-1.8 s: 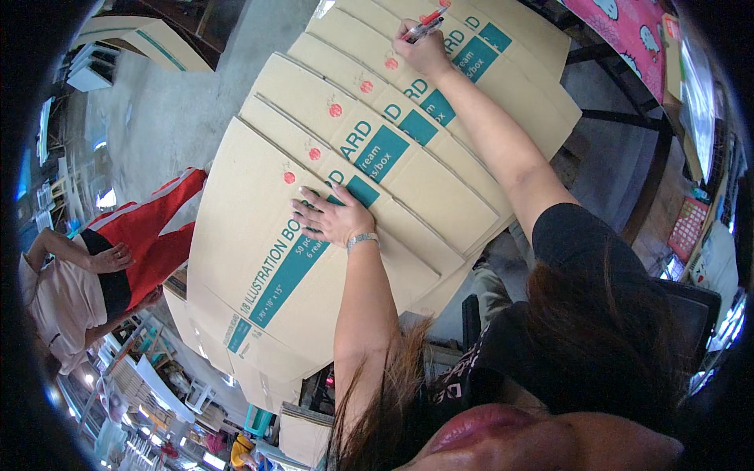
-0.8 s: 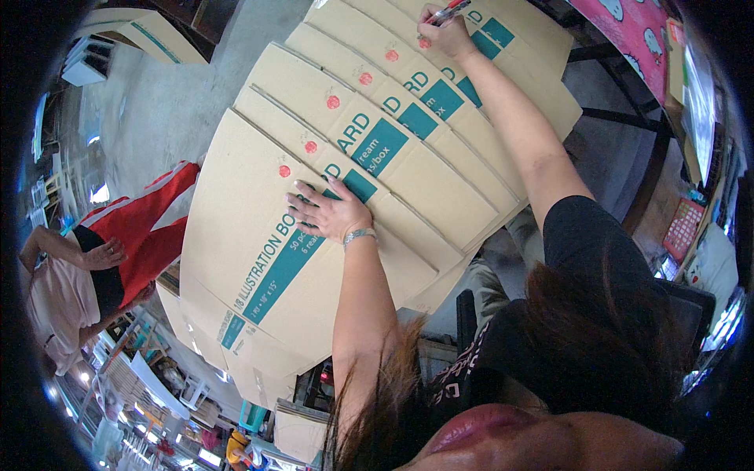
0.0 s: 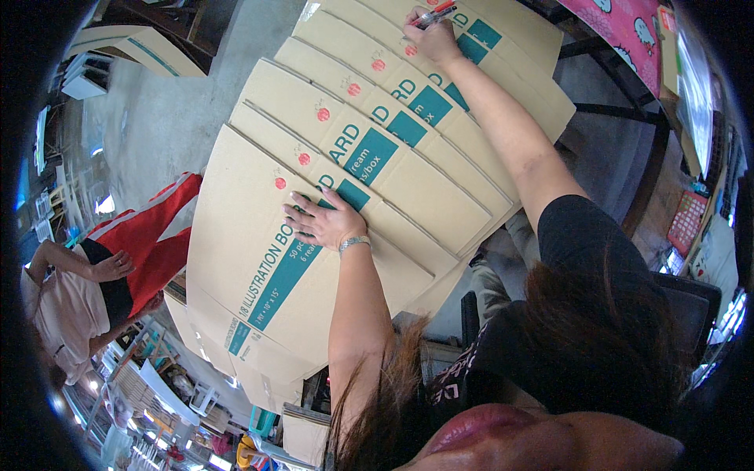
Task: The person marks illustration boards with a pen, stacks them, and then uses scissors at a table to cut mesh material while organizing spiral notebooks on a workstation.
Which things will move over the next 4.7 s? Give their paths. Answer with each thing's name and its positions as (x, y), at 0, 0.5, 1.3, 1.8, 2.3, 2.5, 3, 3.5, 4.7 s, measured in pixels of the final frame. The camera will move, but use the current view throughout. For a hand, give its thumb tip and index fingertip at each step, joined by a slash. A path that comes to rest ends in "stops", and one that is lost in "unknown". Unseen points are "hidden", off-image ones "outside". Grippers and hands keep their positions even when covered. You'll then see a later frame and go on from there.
red marker pen: (435, 15) (441, 19) (443, 19) (443, 19) outside outside outside outside outside
right hand: (403, 27)/(408, 26) (410, 29)/(414, 28) (409, 31)/(413, 30) (409, 28)/(415, 31) outside (403, 5)/(411, 5) (408, 2)/(414, 3) (401, 1)/outside (408, 3)/(414, 2)

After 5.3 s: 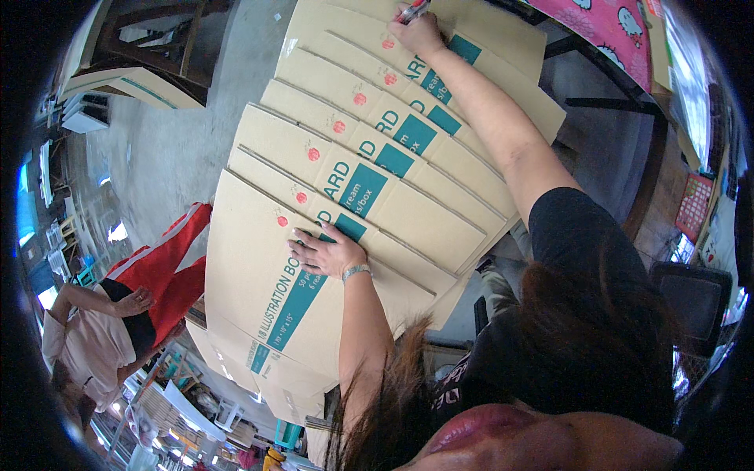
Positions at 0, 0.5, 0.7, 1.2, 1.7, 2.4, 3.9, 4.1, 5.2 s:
red marker pen: (413, 11) hidden hidden hidden hidden hidden outside outside hidden
right hand: (386, 23)/(394, 20) (398, 4)/(407, 2) (401, 2)/outside (407, 15)/outside (406, 14)/outside (401, 2)/(411, 3) outside (544, 107)/(547, 95) (558, 174)/(558, 150)

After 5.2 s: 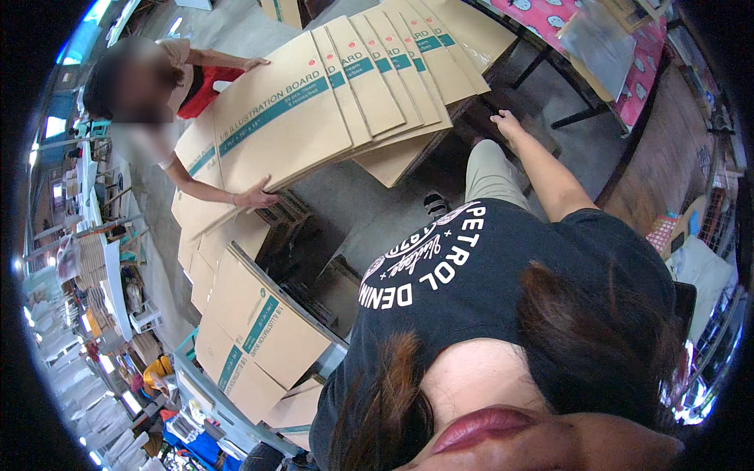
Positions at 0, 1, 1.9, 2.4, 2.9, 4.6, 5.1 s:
left hand: (364, 296)/(356, 297) (360, 313)/(358, 314) (283, 288)/(286, 290) (225, 220)/(228, 223) (208, 120)/(211, 122) outside outside
right hand: (486, 117)/(494, 111) (396, 117)/(397, 107) (413, 108)/(423, 100) (363, 119)/(372, 118) (383, 105)/(388, 112) (518, 13)/(535, 31) (513, 43)/(519, 50)

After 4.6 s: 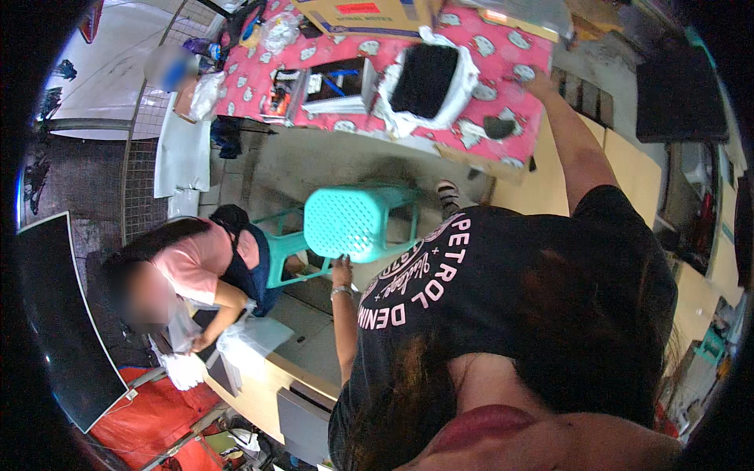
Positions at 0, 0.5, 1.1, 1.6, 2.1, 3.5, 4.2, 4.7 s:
red marker pen: hidden hidden (310, 53) (285, 48) (286, 23) hidden hidden hidden
teal plastic stool: (346, 224) (340, 197) hidden hidden hidden (320, 182) (341, 137) (341, 137)
left hand: (350, 267)/(348, 252) (326, 178)/(328, 176) (304, 47)/(320, 43) (257, 38)/(253, 47) (267, 32)/(274, 24) (355, 193)/(353, 196) (273, 136)/(272, 138) (301, 103)/(290, 92)
right hand: (516, 81)/(529, 64) (526, 92)/(531, 86) (314, 50)/(309, 42) (290, 47)/(286, 40) (284, 28)/(287, 23) (398, 54)/(399, 50) (403, 79)/(404, 75) (432, 94)/(435, 88)

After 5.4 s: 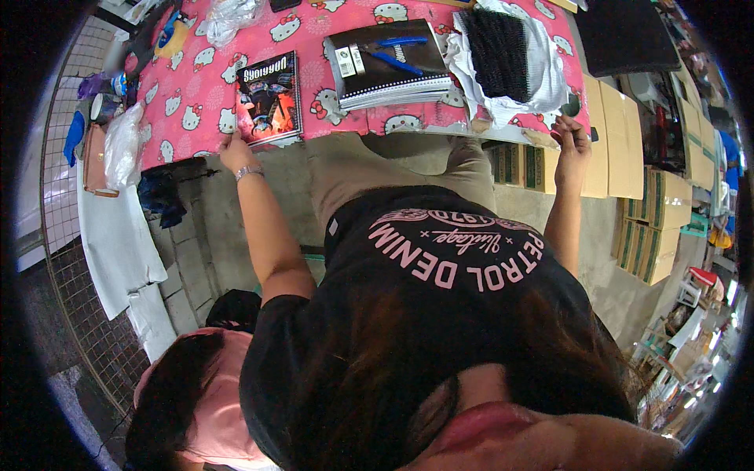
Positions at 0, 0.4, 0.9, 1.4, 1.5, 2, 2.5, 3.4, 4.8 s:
blue-handled pliers: (392, 52) (392, 52) (392, 52) (485, 39) (526, 48) (535, 69) stops
black-covered unbound notebook: (386, 59) (386, 59) (386, 59) (386, 59) (386, 59) (392, 59) (384, 53) (376, 43) (374, 39)
black spiral binding coil: hidden hidden hidden hidden hidden hidden hidden (451, 114) (480, 83)
left hand: (244, 126)/(238, 129) (239, 131)/(233, 128) (253, 107)/(242, 105) (396, 103)/(394, 79) (394, 102)/(395, 78) (390, 102)/(393, 79) (394, 97)/(402, 74) (412, 44)/(404, 40) (435, 57)/(424, 49)
right hand: (563, 124)/(561, 117) (529, 80)/(525, 73) (459, 55)/(460, 45) (475, 52)/(490, 32) (510, 56)/(525, 43) (448, 52)/(446, 44) (478, 37)/(478, 28) (451, 83)/(466, 42) (474, 57)/(462, 43)

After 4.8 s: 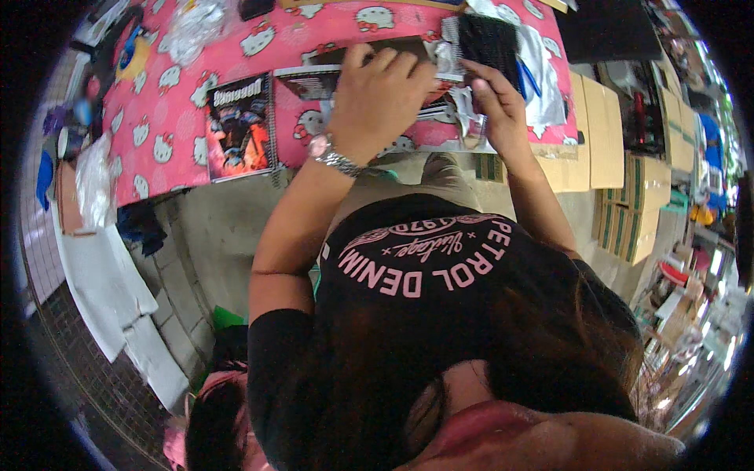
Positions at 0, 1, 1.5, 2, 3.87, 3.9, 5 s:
black-covered unbound notebook: (365, 68) (398, 66) (404, 63) (410, 66) (385, 74) stops
black spiral binding coil: (481, 112) (478, 100) (475, 95) (495, 117) (485, 111) (492, 114) (481, 116)
dark green grip pad: (565, 111) (565, 111) (565, 111) (565, 111) (474, 69) (470, 76) (441, 73)
left hand: (434, 85)/(420, 75) (430, 92)/(418, 75) (445, 95)/(445, 79) (445, 101)/(440, 85) (438, 93)/(402, 67) (439, 95)/(404, 71) (437, 102)/(416, 72)
right hand: (475, 83)/(460, 65) (471, 102)/(469, 88) (465, 109)/(466, 81) (575, 86)/(580, 81) (499, 62)/(447, 48) (490, 70)/(443, 59) (487, 94)/(436, 67)

